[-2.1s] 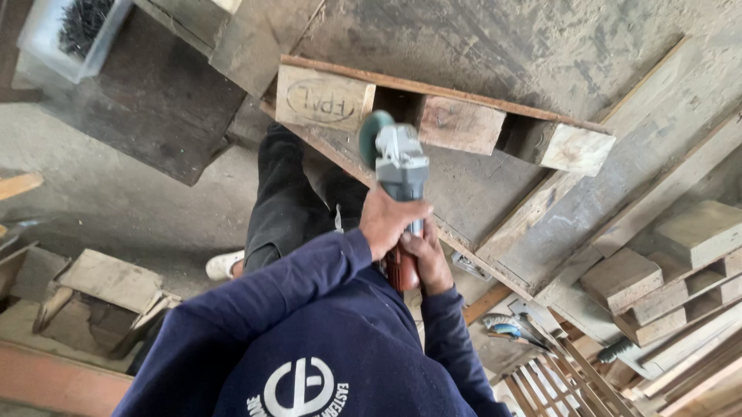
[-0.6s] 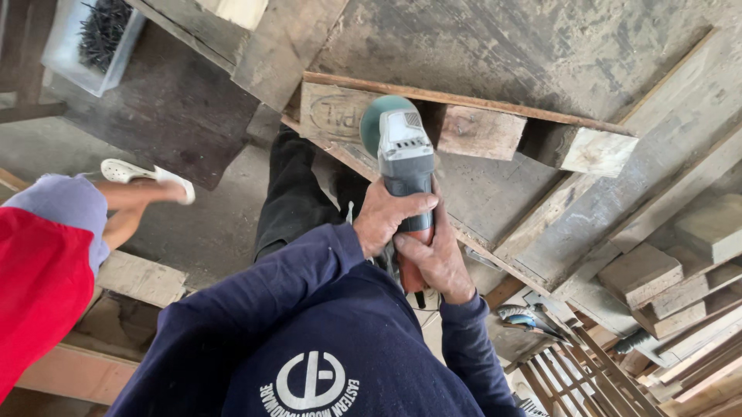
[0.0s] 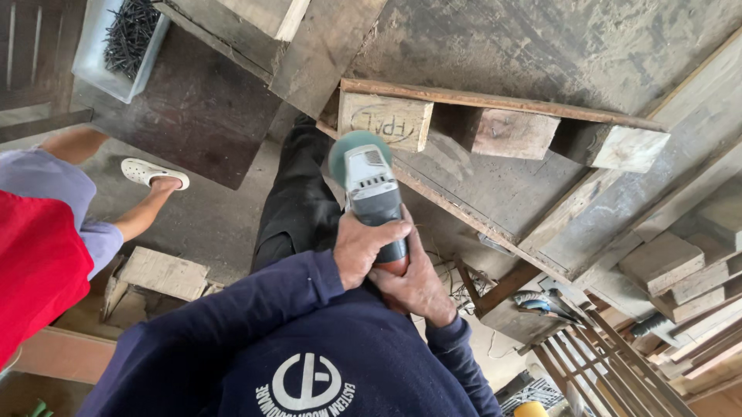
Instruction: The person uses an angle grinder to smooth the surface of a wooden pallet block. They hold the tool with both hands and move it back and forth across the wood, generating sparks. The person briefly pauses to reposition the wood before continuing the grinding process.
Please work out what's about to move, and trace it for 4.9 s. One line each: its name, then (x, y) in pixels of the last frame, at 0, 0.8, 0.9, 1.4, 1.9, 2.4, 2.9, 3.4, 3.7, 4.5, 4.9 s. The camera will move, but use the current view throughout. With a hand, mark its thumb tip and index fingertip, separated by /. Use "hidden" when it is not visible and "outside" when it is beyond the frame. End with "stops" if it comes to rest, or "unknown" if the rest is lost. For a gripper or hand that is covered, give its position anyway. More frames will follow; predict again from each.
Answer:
angle grinder with green disc: (376, 206) (412, 201) (418, 201) (367, 207) (415, 211) (402, 196) (410, 174) (417, 185) (417, 178) (429, 174) (424, 186)
left hand: (405, 227)/(402, 213) (434, 223)/(433, 207) (439, 224)/(439, 209) (392, 225)/(393, 212) (437, 233)/(436, 215) (429, 215)/(424, 199) (433, 204)/(430, 193) (437, 210)/(435, 198) (444, 198)/(441, 187) (452, 199)/(447, 189) (453, 200)/(447, 188)
right hand: (371, 274)/(404, 204) (389, 256)/(434, 208) (394, 254)/(441, 206) (365, 263)/(401, 202) (397, 260)/(437, 209) (387, 255)/(428, 201) (397, 244)/(429, 200) (398, 242)/(435, 195) (400, 239)/(428, 204) (413, 235)/(449, 195) (410, 235)/(446, 189)

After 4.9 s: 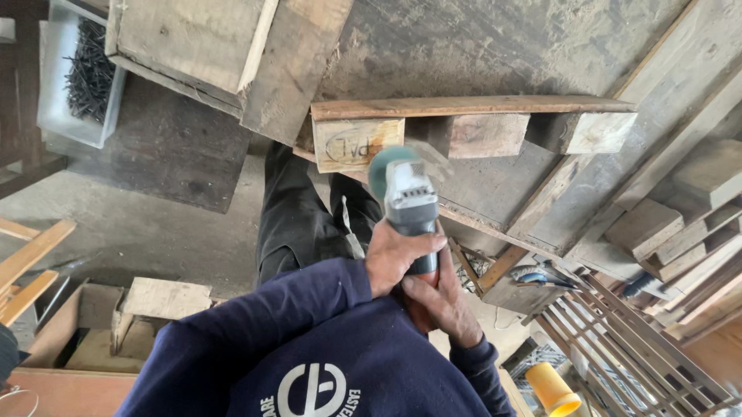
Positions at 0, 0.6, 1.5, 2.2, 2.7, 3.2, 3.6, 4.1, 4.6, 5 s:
angle grinder with green disc: (413, 218) (395, 196) (406, 190) (391, 194) (377, 192) (361, 190) (365, 199) (380, 188) (378, 193) (391, 207)
left hand: (443, 231)/(436, 216) (426, 223)/(424, 211) (428, 220)/(426, 205) (411, 215)/(409, 195) (401, 213)/(402, 195) (391, 207)/(392, 189) (388, 215)/(387, 193) (402, 213)/(402, 193) (402, 214)/(402, 194) (415, 257)/(396, 211)
right hand: (406, 273)/(435, 214) (398, 267)/(423, 209) (402, 258)/(418, 216) (390, 258)/(412, 209) (383, 258)/(400, 205) (378, 255)/(393, 199) (377, 261)/(392, 201) (389, 254)/(406, 195) (391, 257)/(399, 202) (403, 267)/(416, 210)

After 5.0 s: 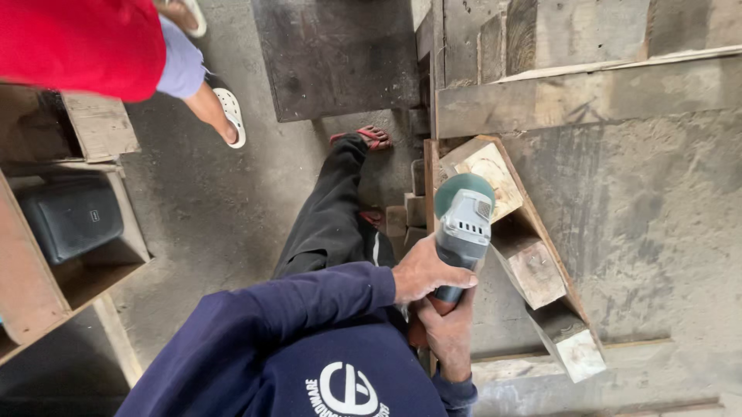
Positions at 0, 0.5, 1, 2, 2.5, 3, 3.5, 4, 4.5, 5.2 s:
angle grinder with green disc: (461, 248) (435, 270) (392, 254) (382, 199) (369, 231) (351, 223) (343, 218) (347, 211) (377, 229) (384, 230)
left hand: (472, 283)/(470, 251) (444, 311)/(448, 256) (392, 285)/(395, 252) (312, 275)/(339, 207) (366, 254)/(382, 242) (351, 248)/(367, 237) (345, 242)/(364, 227) (341, 235)/(365, 218) (353, 266)/(375, 229) (391, 250)/(398, 239)
right hand: (419, 297)/(455, 270) (400, 306)/(434, 274) (363, 278)/(398, 250) (356, 212)/(384, 204) (333, 247)/(364, 227) (314, 245)/(351, 225) (308, 243)/(343, 217) (314, 239)/(354, 215) (351, 245)/(386, 230) (345, 252)/(389, 234)

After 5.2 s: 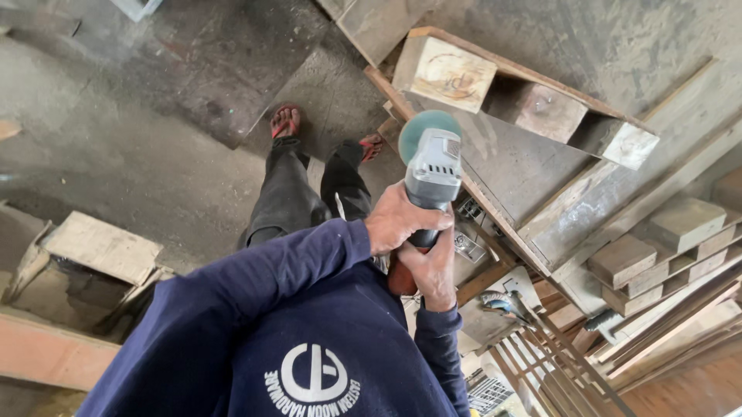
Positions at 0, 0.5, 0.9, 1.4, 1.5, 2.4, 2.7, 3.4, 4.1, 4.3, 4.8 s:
angle grinder with green disc: (429, 193) (422, 160) (473, 177) (453, 172) (459, 172) (470, 177) (449, 148) (479, 164) (447, 177) (450, 160) (460, 177)
left hand: (448, 217)/(446, 194) (445, 182)/(444, 170) (491, 201)/(488, 190) (472, 195)/(469, 185) (479, 196)/(475, 187) (498, 192)/(492, 181) (474, 168)/(470, 160) (502, 188)/(496, 181) (470, 195)/(465, 185) (469, 197)/(464, 188) (474, 202)/(472, 191)
right hand: (399, 237)/(434, 192) (400, 224)/(440, 171) (442, 227)/(473, 193) (433, 230)/(466, 183) (435, 230)/(463, 188) (451, 231)/(478, 185) (429, 206)/(460, 160) (448, 217)/(471, 189) (420, 224)/(464, 177) (422, 219)/(462, 180) (426, 219)/(476, 185)

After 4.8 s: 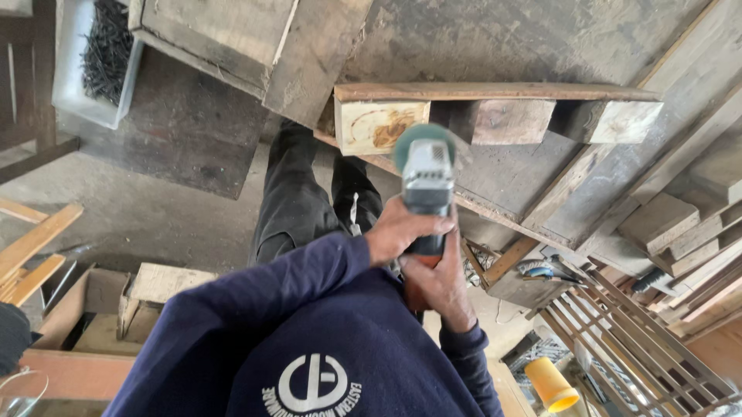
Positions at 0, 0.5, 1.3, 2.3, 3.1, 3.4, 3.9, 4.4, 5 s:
angle grinder with green disc: (428, 200) (381, 190) (382, 180) (393, 208) (413, 109) (473, 111) (566, 133) (515, 151) (583, 127)
left hand: (446, 226)/(447, 209) (405, 210)/(405, 194) (409, 200)/(410, 184) (420, 226)/(414, 205) (446, 117)/(438, 98) (507, 125)/(496, 105) (598, 153)/(588, 134) (540, 172)/(533, 158) (592, 155)/(580, 143)
right hand: (401, 257)/(451, 200) (373, 254)/(414, 185) (375, 245)/(419, 173) (388, 265)/(424, 197) (438, 176)/(440, 90) (485, 175)/(498, 95) (556, 195)/(596, 125) (502, 214)/(536, 152) (548, 180)/(590, 134)

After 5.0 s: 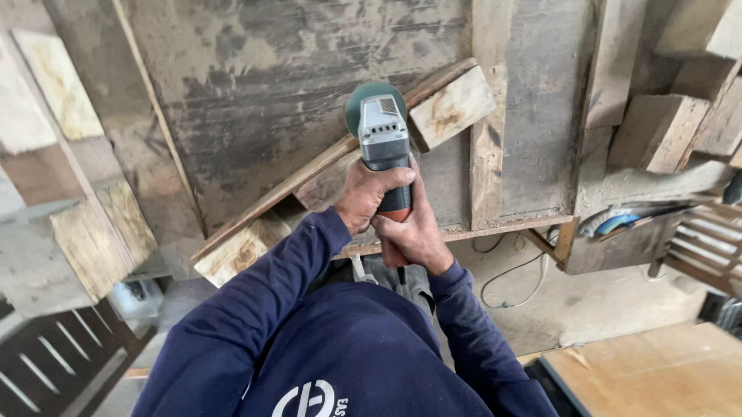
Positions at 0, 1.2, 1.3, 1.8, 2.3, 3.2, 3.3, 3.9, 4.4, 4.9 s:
angle grinder with green disc: (386, 154) (444, 122) (431, 126) (374, 166) (294, 180) (363, 192) (345, 207) (400, 186) (453, 213) (459, 205)
left hand: (408, 172)/(406, 161) (460, 146)/(455, 140) (446, 150)/(443, 143) (388, 189)/(389, 180) (315, 196)/(317, 190) (391, 205)/(384, 196) (374, 218)/(368, 210) (432, 219)/(409, 191) (486, 222)/(480, 213) (497, 212)/(484, 205)
right hand: (375, 218)/(409, 150) (408, 172)/(446, 137) (394, 179)/(437, 140) (341, 219)/(371, 182) (282, 245)/(308, 182) (372, 256)/(376, 198) (361, 269)/(361, 213) (427, 259)/(423, 176) (475, 273)/(472, 206) (486, 261)/(467, 214)

